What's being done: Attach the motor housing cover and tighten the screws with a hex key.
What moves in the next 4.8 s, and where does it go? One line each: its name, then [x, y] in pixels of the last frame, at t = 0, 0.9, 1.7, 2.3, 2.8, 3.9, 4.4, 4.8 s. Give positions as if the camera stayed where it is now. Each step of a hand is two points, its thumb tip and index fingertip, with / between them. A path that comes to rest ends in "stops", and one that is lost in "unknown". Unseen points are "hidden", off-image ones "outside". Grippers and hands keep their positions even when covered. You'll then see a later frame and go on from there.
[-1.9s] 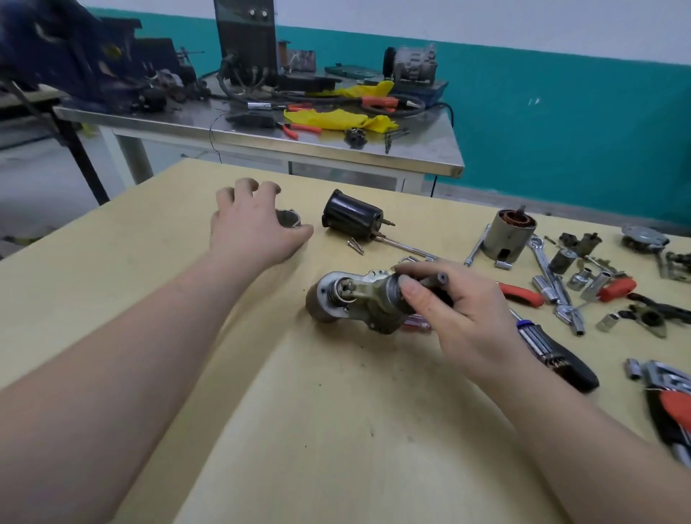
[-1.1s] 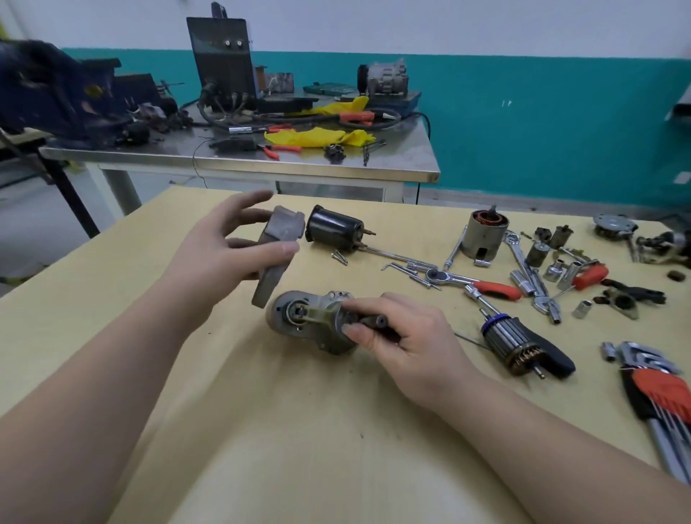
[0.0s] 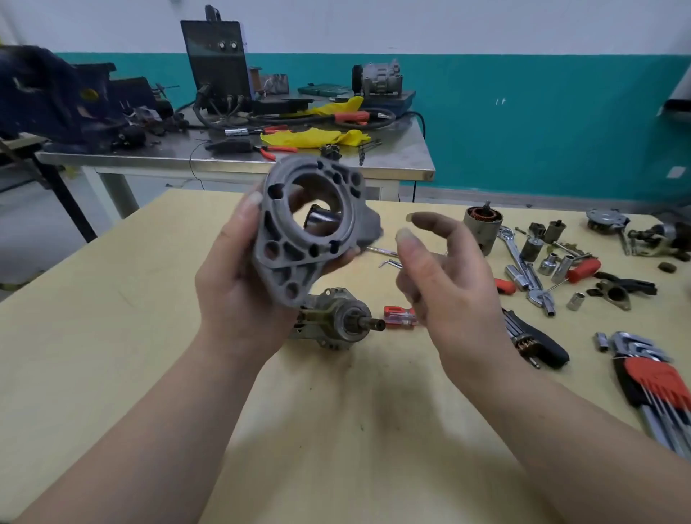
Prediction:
grey cast metal housing cover: [311, 225] [381, 277] [333, 329] [334, 335] [387, 284] [365, 334] [365, 344] [365, 347]
starter motor drive assembly with shaft: [329, 320] [307, 316] [288, 334] [299, 336] [358, 316] [317, 318] [330, 357] [330, 362]
small silver screw: [414, 279] [414, 279] [414, 279] [414, 279] hidden [406, 279] [374, 258] [345, 277]
left hand: [273, 201]/[310, 185] [303, 342]/[304, 300] [271, 271]/[325, 300] [318, 275]/[301, 312] [345, 237]/[370, 272] [342, 259]/[342, 290] [358, 269]/[355, 301] [352, 286]/[353, 308]
right hand: [408, 236]/[405, 219] [386, 340]/[390, 232] [333, 396]/[348, 269] [333, 394]/[343, 314] [421, 273]/[405, 271] [435, 308]/[412, 272] [381, 250]/[377, 252] [352, 277]/[346, 266]

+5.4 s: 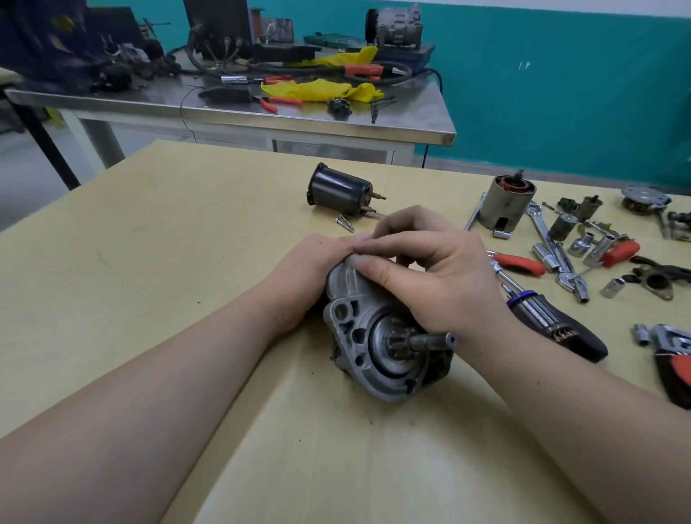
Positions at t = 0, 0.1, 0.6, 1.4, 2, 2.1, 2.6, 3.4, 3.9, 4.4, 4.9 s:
starter motor drive assembly with shaft: [338, 351] [340, 352] [339, 348] [346, 355] [343, 354] [344, 353] [345, 356] [346, 355] [346, 352] [345, 349] [343, 364]
small silver hex key: [419, 241] [419, 241] [419, 241] [419, 241] [419, 241] [419, 241] [419, 241] [412, 249] [433, 177] [449, 201] [434, 198]
small silver screw: [353, 255] [354, 255] [357, 257] [361, 260] hidden hidden hidden [364, 260] [365, 259] [366, 258] [371, 266]
left hand: [368, 247]/[380, 275] [360, 216]/[376, 263] [346, 195]/[355, 252] [373, 276]/[376, 289] [380, 244]/[378, 290] [381, 243]/[377, 291] [383, 246]/[375, 293] [368, 223]/[376, 285] [362, 231]/[360, 284] [373, 232]/[358, 281] [382, 240]/[389, 292]
right hand: [358, 257]/[358, 246] [362, 252]/[356, 250] [372, 250]/[358, 266] [458, 209]/[456, 222] [470, 305]/[471, 301] [462, 310]/[464, 305] [454, 253]/[450, 253] [449, 254]/[446, 256] [434, 221]/[425, 194] [428, 220]/[422, 209] [413, 235]/[421, 207]

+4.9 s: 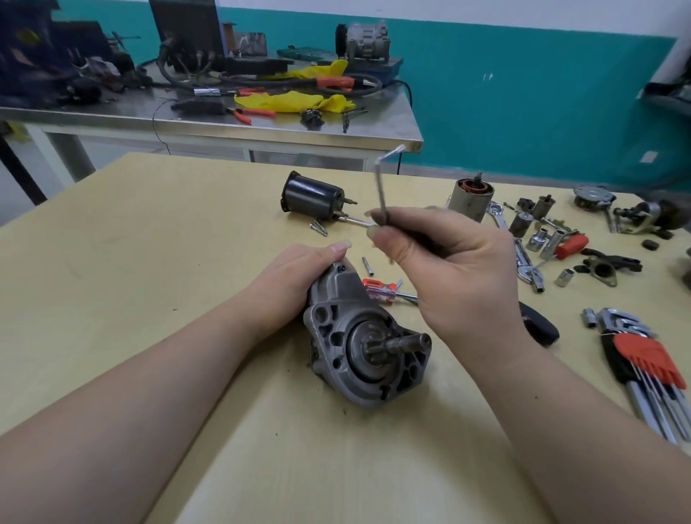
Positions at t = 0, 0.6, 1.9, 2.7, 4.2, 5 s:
small silver hex key: [382, 197] [385, 233] [386, 231] [381, 247] [376, 250] [385, 231]
left hand: [349, 240]/[358, 289] [345, 257]/[340, 288] [336, 259]/[343, 276] [356, 244]/[350, 292] [354, 245]/[343, 290] [349, 239]/[335, 290]
right hand: [373, 233]/[377, 207] [367, 248]/[370, 232] [351, 250]/[399, 144] [401, 203]/[380, 173] [397, 208]/[385, 160] [363, 232]/[373, 235]

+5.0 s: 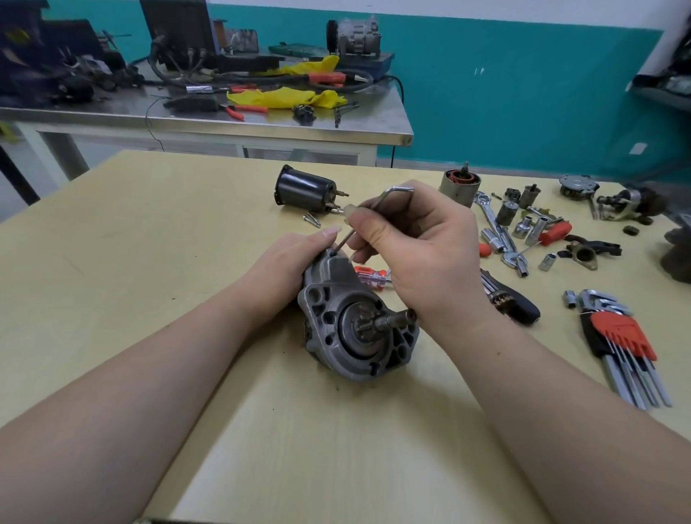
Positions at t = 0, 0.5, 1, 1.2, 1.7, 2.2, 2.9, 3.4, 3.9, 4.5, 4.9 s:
small silver hex key: [368, 212] [366, 214] [367, 215] [373, 214] [362, 214] [372, 210] [366, 211] [365, 213] [501, 167] [372, 213] [370, 218]
right hand: [351, 217]/[360, 220] [353, 210]/[352, 169] [395, 196]/[351, 176] [390, 197]/[346, 196] [361, 210]/[342, 224] [357, 212]/[356, 211] [362, 212]/[366, 162] [365, 203]/[370, 160] [512, 149]/[556, 126] [380, 193]/[391, 180] [378, 199]/[384, 184]

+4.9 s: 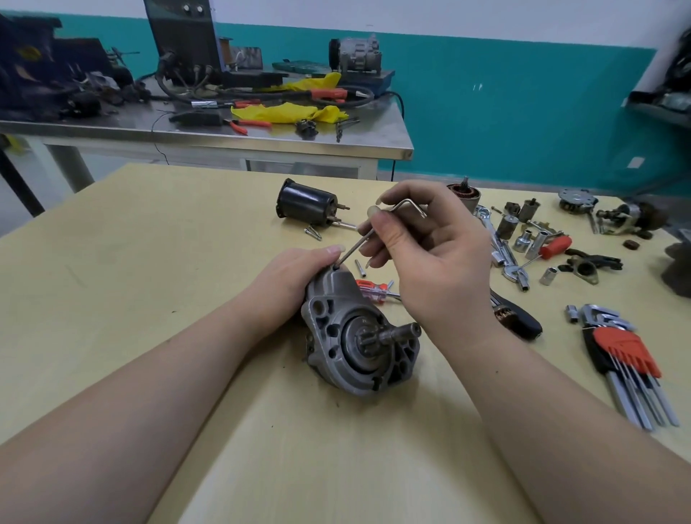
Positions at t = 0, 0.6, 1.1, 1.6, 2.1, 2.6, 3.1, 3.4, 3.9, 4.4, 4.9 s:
right hand: [378, 215]/[384, 201] [378, 219]/[382, 202] [403, 200]/[370, 214] [400, 206]/[371, 207] [396, 188]/[388, 221] [389, 197]/[375, 192] [374, 198]/[367, 186] [381, 200]/[381, 171] [400, 194]/[365, 195] [393, 193]/[371, 188] [391, 191]/[396, 205]

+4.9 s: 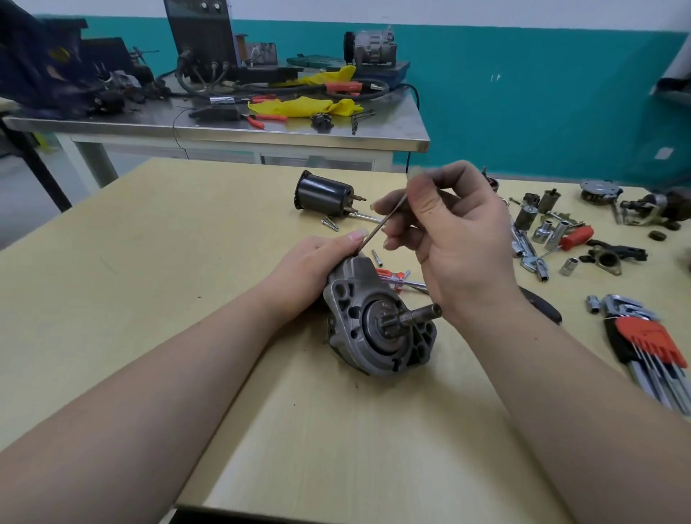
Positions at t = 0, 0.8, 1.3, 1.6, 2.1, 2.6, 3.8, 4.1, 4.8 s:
grey cast metal housing cover: [371, 314] [372, 314] [344, 302] [340, 305] [346, 315] stops
starter motor drive assembly with shaft: [333, 336] [332, 335] [308, 326] [303, 329] [305, 339] stops
small silver hex key: [388, 217] [379, 214] [343, 218] [334, 211] [345, 213] [346, 215] [353, 227] [362, 228] [355, 227]
left hand: [366, 231]/[351, 280] [360, 228]/[355, 277] [332, 227]/[328, 264] [333, 233]/[330, 260] [334, 234]/[341, 260] [333, 236]/[342, 261] [346, 238]/[344, 271] [348, 232]/[343, 271] [347, 230]/[349, 268]
right hand: [412, 176]/[416, 191] [415, 177]/[380, 171] [351, 174]/[344, 194] [337, 206]/[332, 196] [346, 206]/[333, 169] [348, 199]/[373, 192] [367, 185]/[354, 199] [381, 168]/[356, 179] [375, 180]/[364, 182]

